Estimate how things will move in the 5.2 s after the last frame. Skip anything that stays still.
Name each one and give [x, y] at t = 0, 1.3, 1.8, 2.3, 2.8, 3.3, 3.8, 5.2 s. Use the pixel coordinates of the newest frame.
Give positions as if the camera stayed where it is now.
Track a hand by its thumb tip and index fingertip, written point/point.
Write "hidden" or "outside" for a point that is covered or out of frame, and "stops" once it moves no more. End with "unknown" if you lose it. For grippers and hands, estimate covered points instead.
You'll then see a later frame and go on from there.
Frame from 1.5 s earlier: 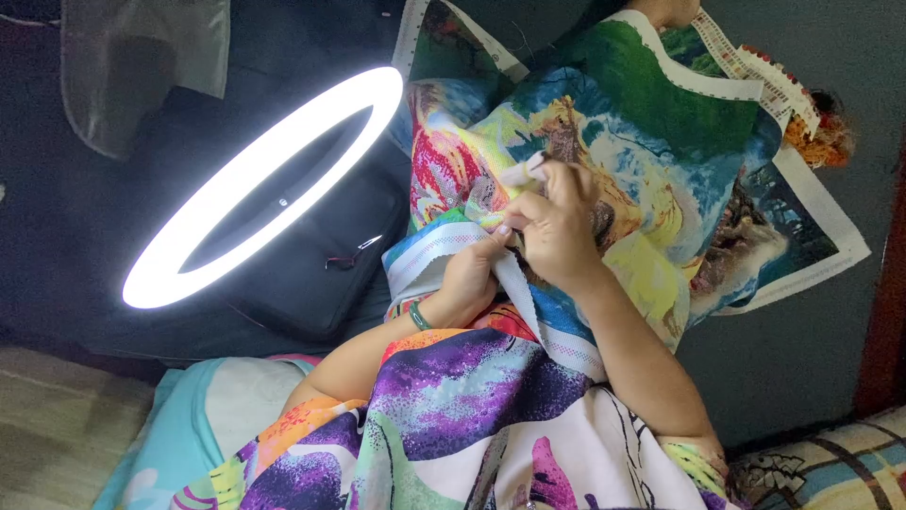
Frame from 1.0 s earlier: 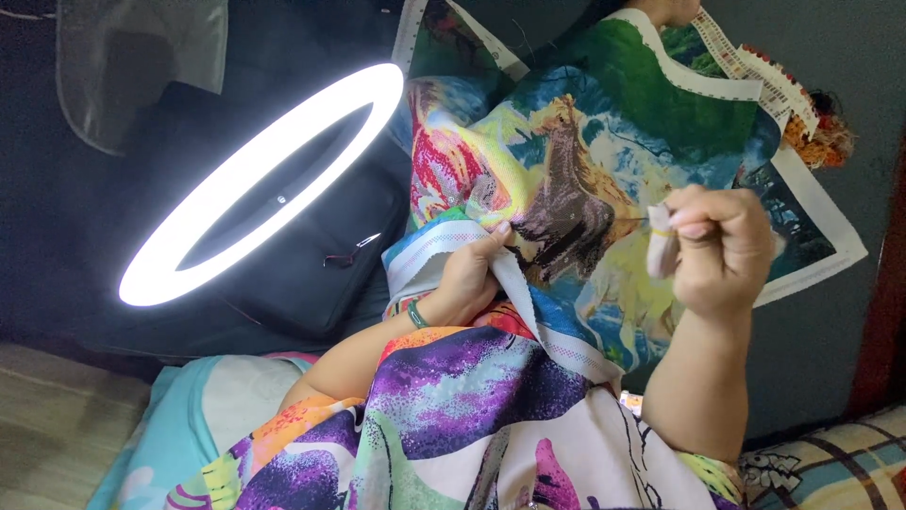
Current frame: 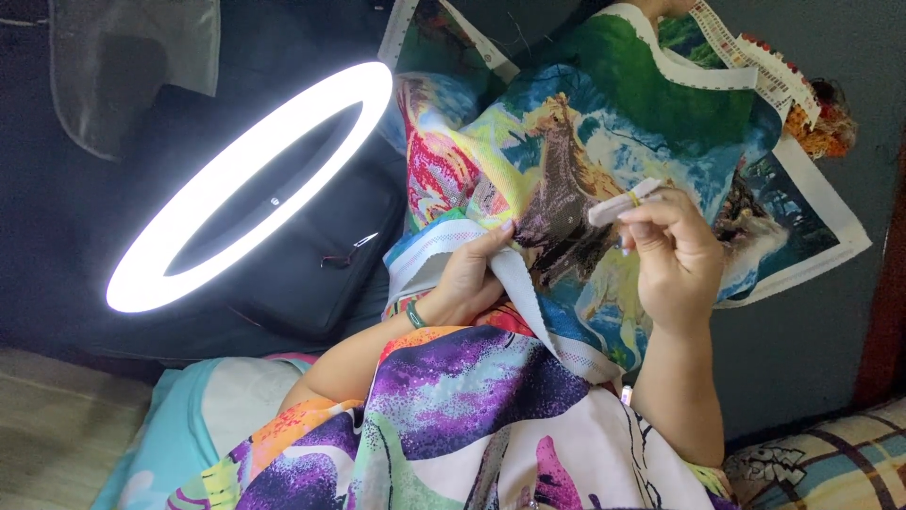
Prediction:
sewing needle with dark thread: [621, 220] [523, 234] [523, 230] [526, 233] [525, 233] [527, 233] [525, 234] [504, 217]
right hand: [640, 214]/[625, 220] [535, 239]/[525, 232] [536, 237]/[526, 228] [535, 232]/[532, 233] [527, 226]/[531, 238] [528, 232]/[530, 235] [530, 233]/[530, 234] [521, 226]/[511, 211]

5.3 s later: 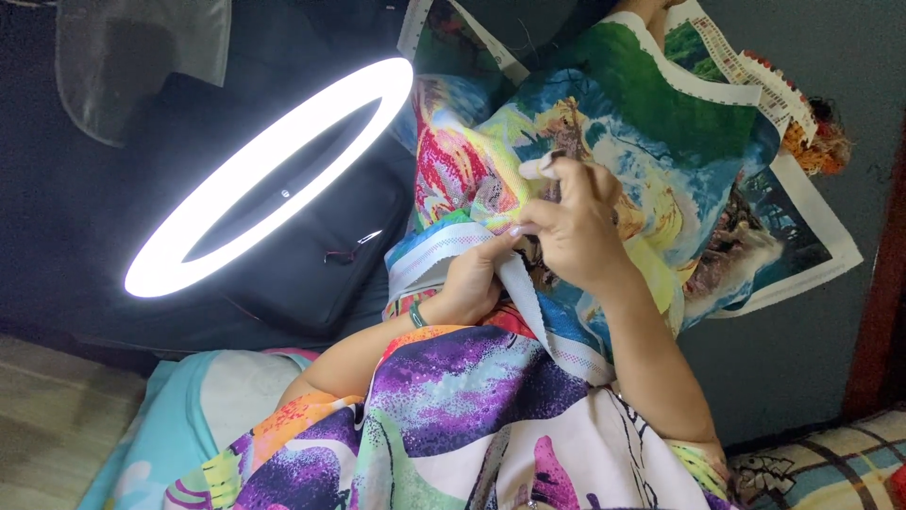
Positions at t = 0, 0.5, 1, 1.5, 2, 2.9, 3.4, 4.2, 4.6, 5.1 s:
sewing needle with dark thread: [511, 221] [606, 246] [587, 227] [533, 235] [533, 233] [532, 231] [537, 234] [537, 241] [533, 233] [528, 221]
right hand: [521, 218]/[518, 222] [624, 234]/[615, 250] [589, 221]/[573, 230] [540, 237]/[540, 234] [544, 238]/[539, 233] [542, 237]/[535, 232] [540, 235]/[540, 233] [541, 241]/[549, 249] [556, 217]/[543, 199] [539, 207]/[539, 226]

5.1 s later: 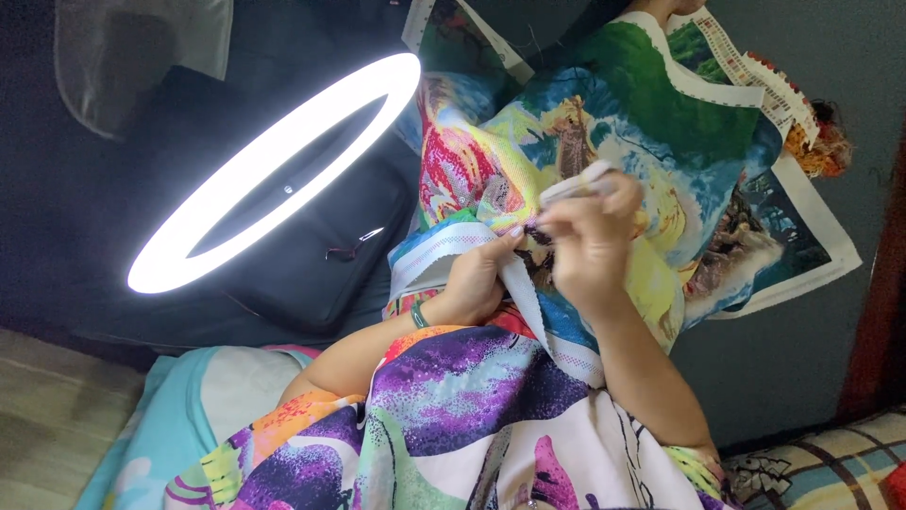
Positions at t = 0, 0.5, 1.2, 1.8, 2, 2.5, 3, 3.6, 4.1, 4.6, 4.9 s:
cross-stitch canvas with horse print: [590, 188] [592, 189] [591, 189] [591, 190] [590, 188] [589, 189] [589, 187] [616, 195] [604, 201] stops
sewing needle with dark thread: [535, 222] [661, 249] [734, 212] [758, 213] [693, 210] [577, 236] [600, 214] [612, 230] [608, 247] [571, 257] [549, 262]
left hand: [526, 230]/[521, 228] [522, 235]/[523, 227] [518, 235]/[516, 229] [519, 234]/[517, 225] [519, 230]/[516, 222] [517, 228]/[514, 228] [533, 232]/[526, 237] [507, 294]/[498, 285] [539, 281]/[544, 270] [545, 282]/[554, 262] [539, 276]/[542, 267]
right hand: [546, 208]/[546, 227] [680, 241]/[674, 244] [725, 221]/[730, 221] [732, 218]/[767, 222] [693, 218]/[690, 208] [591, 226]/[585, 232] [605, 215]/[603, 215] [611, 230]/[609, 230] [612, 248]/[586, 245] [591, 281]/[569, 251] [580, 280]/[553, 251]

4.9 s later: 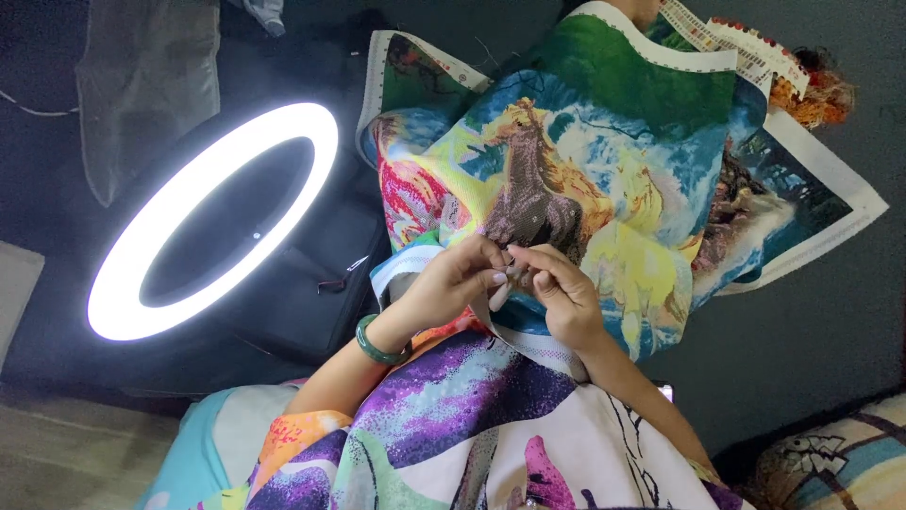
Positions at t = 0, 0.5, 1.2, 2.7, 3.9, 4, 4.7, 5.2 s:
sewing needle with dark thread: [510, 264] [508, 263] [514, 271] hidden hidden hidden hidden [515, 286]
left hand: [503, 278]/[505, 270] [512, 276]/[507, 270] [512, 271]/[506, 264] [524, 276]/[518, 277] [526, 283]/[523, 268] [524, 280]/[524, 271] [521, 292]/[519, 295] [492, 279]/[497, 287]
right hand: [540, 276]/[513, 253] [524, 278]/[513, 242] [523, 273]/[519, 265] [540, 293]/[513, 245] [546, 336]/[546, 212] [557, 335]/[544, 216] [547, 296]/[532, 229] [520, 298]/[513, 286]

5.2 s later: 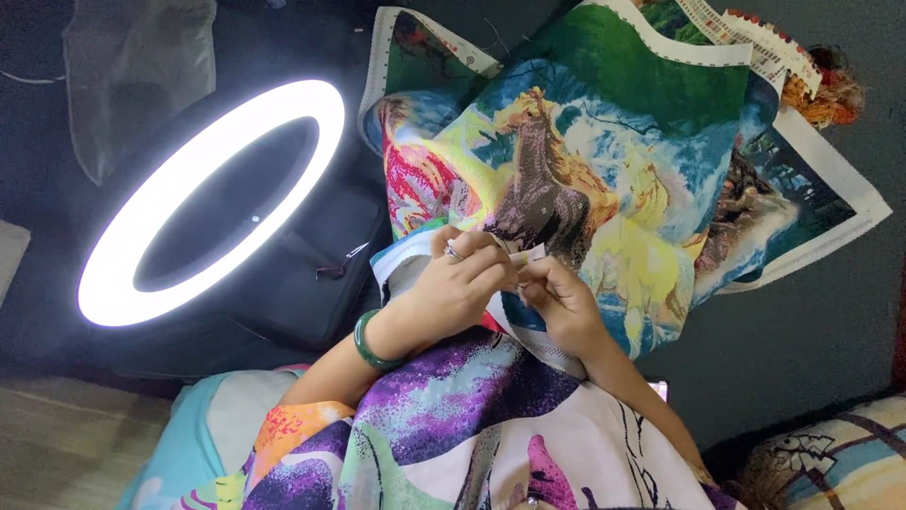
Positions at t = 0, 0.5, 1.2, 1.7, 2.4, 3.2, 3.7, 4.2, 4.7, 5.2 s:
sewing needle with dark thread: [520, 279] [547, 255] [544, 253] [504, 249] [504, 235] stops
left hand: [499, 272]/[503, 279] [476, 295]/[453, 296] [499, 225]/[498, 230] [490, 229]/[492, 234] [488, 222]/[492, 221] [489, 226]/[490, 227] [490, 231]/[492, 232] [487, 221]/[490, 224] [491, 222]/[490, 225] [496, 219]/[491, 223]
right hand: [524, 291]/[518, 278] [557, 255]/[555, 250] [550, 258]/[552, 254] [514, 252]/[506, 244] [516, 241]/[504, 227] [516, 236]/[503, 222] [507, 242]/[502, 235] stops

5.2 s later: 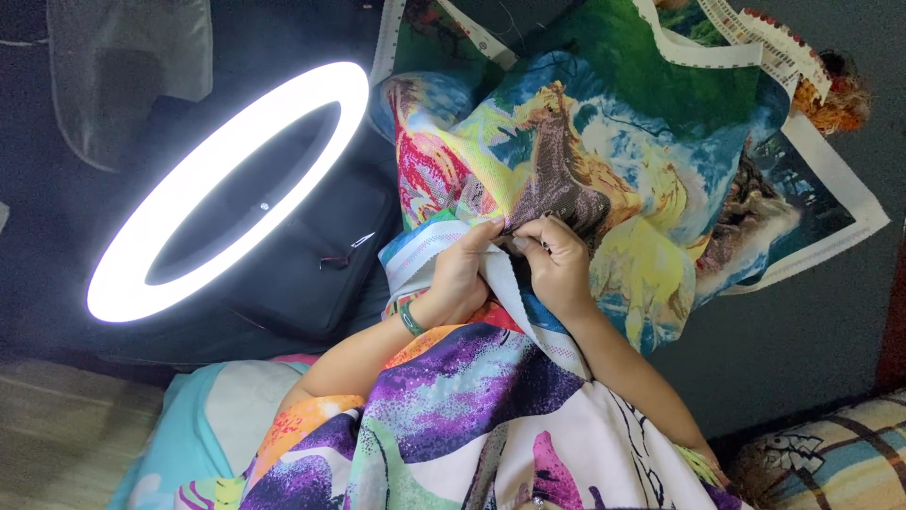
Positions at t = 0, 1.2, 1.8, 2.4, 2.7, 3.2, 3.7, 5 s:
sewing needle with dark thread: [512, 235] [515, 240] [513, 232] [510, 224] [526, 201] [517, 204] [542, 190] [687, 154]
left hand: [505, 216]/[499, 218] [509, 220]/[502, 223] [513, 228]/[509, 223] [518, 224]/[515, 224] [533, 223]/[526, 227] [530, 224]/[527, 228] [528, 213]/[516, 226] [501, 233]/[508, 243]
right hand: [514, 237]/[515, 237] [517, 237]/[522, 239] [587, 234]/[597, 205] [509, 218]/[519, 223] [527, 198]/[524, 190] [526, 194]/[525, 210] [554, 178]/[540, 203] [705, 140]/[698, 157]

